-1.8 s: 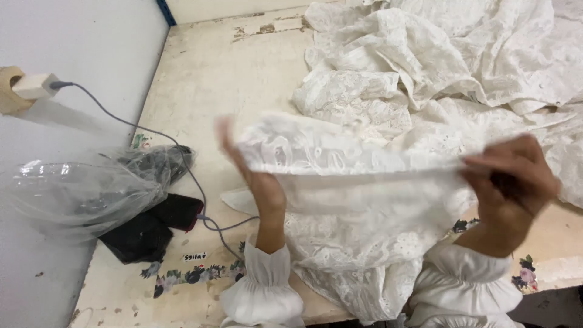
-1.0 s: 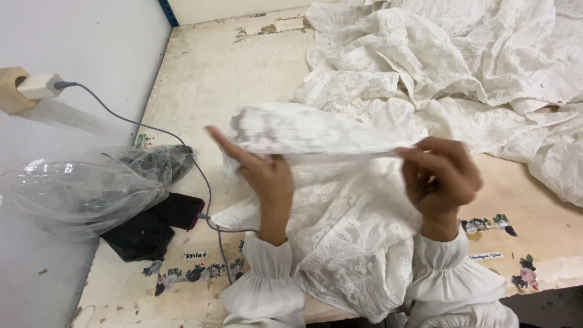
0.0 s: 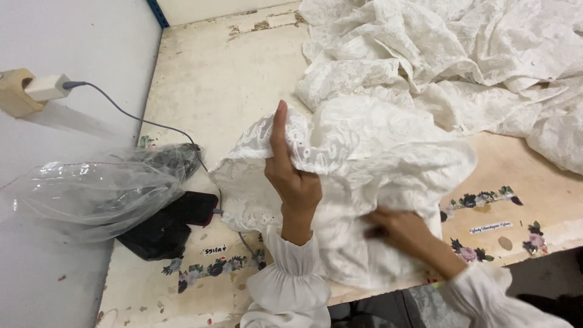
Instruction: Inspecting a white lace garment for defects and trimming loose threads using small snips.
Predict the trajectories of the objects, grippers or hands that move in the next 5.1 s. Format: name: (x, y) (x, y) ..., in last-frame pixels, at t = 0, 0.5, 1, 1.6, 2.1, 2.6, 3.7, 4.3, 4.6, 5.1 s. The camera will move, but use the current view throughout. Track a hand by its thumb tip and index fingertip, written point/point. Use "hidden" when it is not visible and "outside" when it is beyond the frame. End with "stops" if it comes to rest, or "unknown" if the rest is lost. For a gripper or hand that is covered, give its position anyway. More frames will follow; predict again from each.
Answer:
white lace garment: (364, 182) (346, 135) (357, 139) (383, 151) (396, 146) (401, 137) (409, 114) (412, 112) (411, 112) (402, 126)
small black thread snips: (375, 230) (391, 172) (431, 128) (461, 96) (472, 110) (473, 98) (408, 139) (393, 138) (393, 140) (468, 166)
left hand: (294, 145)/(284, 113) (300, 132)/(311, 112) (316, 123)/(317, 99) (317, 142)/(324, 134) (352, 150)/(334, 157) (355, 144)/(347, 140) (370, 143)/(358, 145) (372, 147)/(369, 145) (370, 146)/(369, 143) (358, 143)/(360, 156)
right hand: (364, 235)/(364, 222) (375, 180)/(374, 173) (415, 99)/(401, 106) (461, 105)/(451, 74) (442, 93)/(446, 93) (462, 82)/(469, 63) (391, 145)/(390, 125) (376, 137)/(380, 131) (384, 132)/(379, 135) (433, 169)/(425, 170)

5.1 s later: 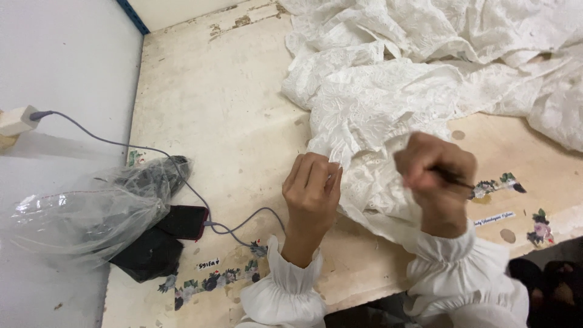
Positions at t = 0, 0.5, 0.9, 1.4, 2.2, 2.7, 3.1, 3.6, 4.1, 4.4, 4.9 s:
white lace garment: (378, 137) (392, 133) (394, 123) (303, 119) (308, 122) (331, 105) (375, 128) (365, 112) (362, 143) (378, 141) (382, 146)
small black thread snips: (451, 178) (494, 140) (566, 156) (501, 110) (348, 151) (510, 108) (441, 132) (359, 161) (464, 112) (540, 105) (549, 118)
left hand: (333, 157)/(335, 172) (344, 173)/(346, 151) (332, 143)/(338, 132) (223, 140)/(197, 124) (307, 142)/(305, 142) (270, 153)/(267, 124) (230, 146)/(231, 134) (265, 150)/(268, 136) (265, 144)/(255, 133) (207, 132)/(172, 132) (354, 167)/(345, 152)
right hand: (411, 184)/(407, 182) (479, 107)/(467, 113) (564, 116)/(541, 121) (489, 76)/(479, 85) (325, 157)/(316, 116) (500, 84)/(506, 79) unknown

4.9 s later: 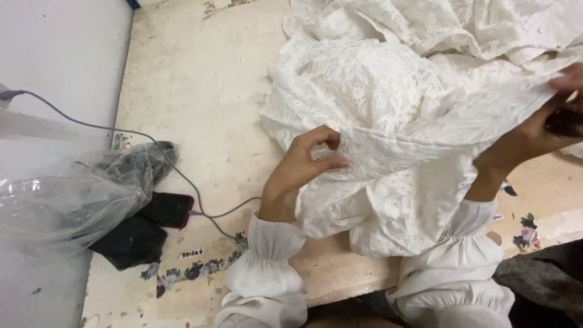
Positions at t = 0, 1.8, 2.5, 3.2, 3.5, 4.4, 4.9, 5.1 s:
white lace garment: (383, 141) (369, 176) (523, 261) hidden hidden hidden hidden hidden
white lace garment: hidden hidden (342, 108) (342, 108) (342, 108) (358, 133) (372, 141) (379, 137)
small black thread snips: (565, 121) hidden hidden hidden hidden (296, 268) (382, 110) (337, 122)
left hand: (350, 163)/(342, 147) (272, 142)/(280, 148) (334, 152)/(336, 146) (352, 156)/(350, 147) (372, 174)/(368, 156) (282, 137)/(276, 128) (309, 154)/(315, 134) (329, 166)/(324, 132)
right hand: (562, 97)/(568, 106) (375, 158)/(385, 133) outside unknown

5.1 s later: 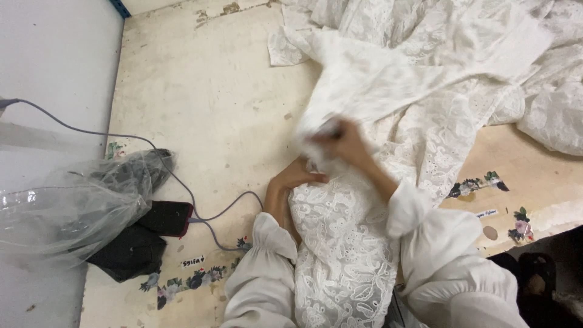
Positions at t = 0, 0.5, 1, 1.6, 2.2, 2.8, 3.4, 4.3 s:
white lace garment: (373, 146) (373, 170) (339, 204) (336, 217) (322, 168) (322, 197) (304, 156) (289, 141)
small black thread snips: (332, 132) (376, 126) (417, 121) (429, 202) (473, 121) (416, 204) (349, 174) (337, 165)
left hand: (325, 176)/(318, 142) (309, 155)/(307, 144) (222, 229)/(215, 206) (248, 208)/(242, 192) (223, 145)/(215, 149) (260, 272)/(272, 253) (298, 206)/(279, 181) (312, 158)/(307, 159)
right hand: (310, 140)/(321, 144) (308, 325)/(279, 312) (405, 127)/(408, 114) (415, 213)/(406, 201) (454, 110)/(456, 124) (432, 205)/(403, 197) (336, 184)/(333, 162) (315, 171)/(317, 134)

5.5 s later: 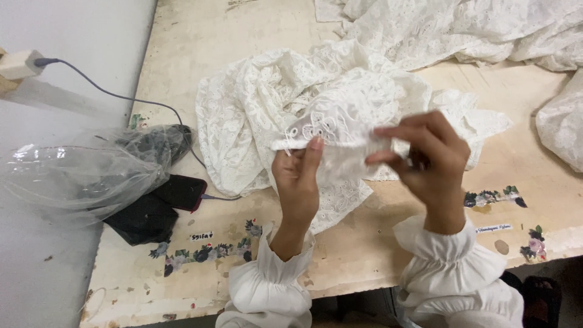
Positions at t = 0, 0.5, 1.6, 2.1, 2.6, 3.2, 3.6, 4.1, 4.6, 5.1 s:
small black thread snips: (416, 159) (380, 181) (391, 152) (385, 154) (401, 171) (430, 138) (397, 158) (391, 162) (386, 132) (413, 129)
left hand: (318, 145)/(320, 147) (346, 147)/(332, 131) (326, 153)/(322, 155) (336, 154)/(334, 159) (347, 159)/(338, 145) (351, 161)/(338, 146) (351, 161)/(342, 152) (350, 159)/(342, 150) (321, 140)/(300, 113) (329, 130)/(339, 142)
right hand: (372, 138)/(378, 129) (364, 145)/(355, 149) (373, 154)/(388, 144) (370, 162)/(379, 147) (360, 148)/(363, 147) (399, 141)/(393, 131) (384, 162)/(391, 147) (387, 164)/(395, 157) (360, 133)/(358, 127) (376, 128)/(376, 130)

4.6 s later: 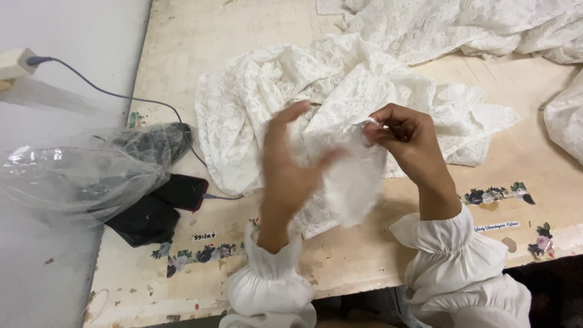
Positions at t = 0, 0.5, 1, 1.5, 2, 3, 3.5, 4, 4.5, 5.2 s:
white lace garment: (323, 114) (324, 114) (334, 108) (333, 108) (335, 106) (337, 126) (332, 122) (325, 124) (330, 128) (321, 123)
small black thread snips: (394, 130) (422, 128) (418, 141) (400, 142) (421, 156) (447, 116) (380, 137) (434, 105) (453, 108) (419, 121)
left hand: (327, 140)/(306, 111) (335, 129)/(345, 142) (364, 138)/(358, 146) (352, 138)/(346, 145) (345, 131)/(340, 144) (261, 125)/(273, 137) (310, 130)/(311, 134) (261, 127)/(272, 120) (259, 135)/(268, 126) (230, 135)/(259, 104)
right hand: (367, 132)/(365, 125) (384, 127)/(383, 129) (375, 128)/(379, 134) (386, 145)/(390, 129) (399, 141)/(396, 153) (408, 121)/(408, 125) (361, 145)/(358, 126) (404, 108)/(410, 124) (445, 102)/(407, 123) (413, 105)/(392, 100)

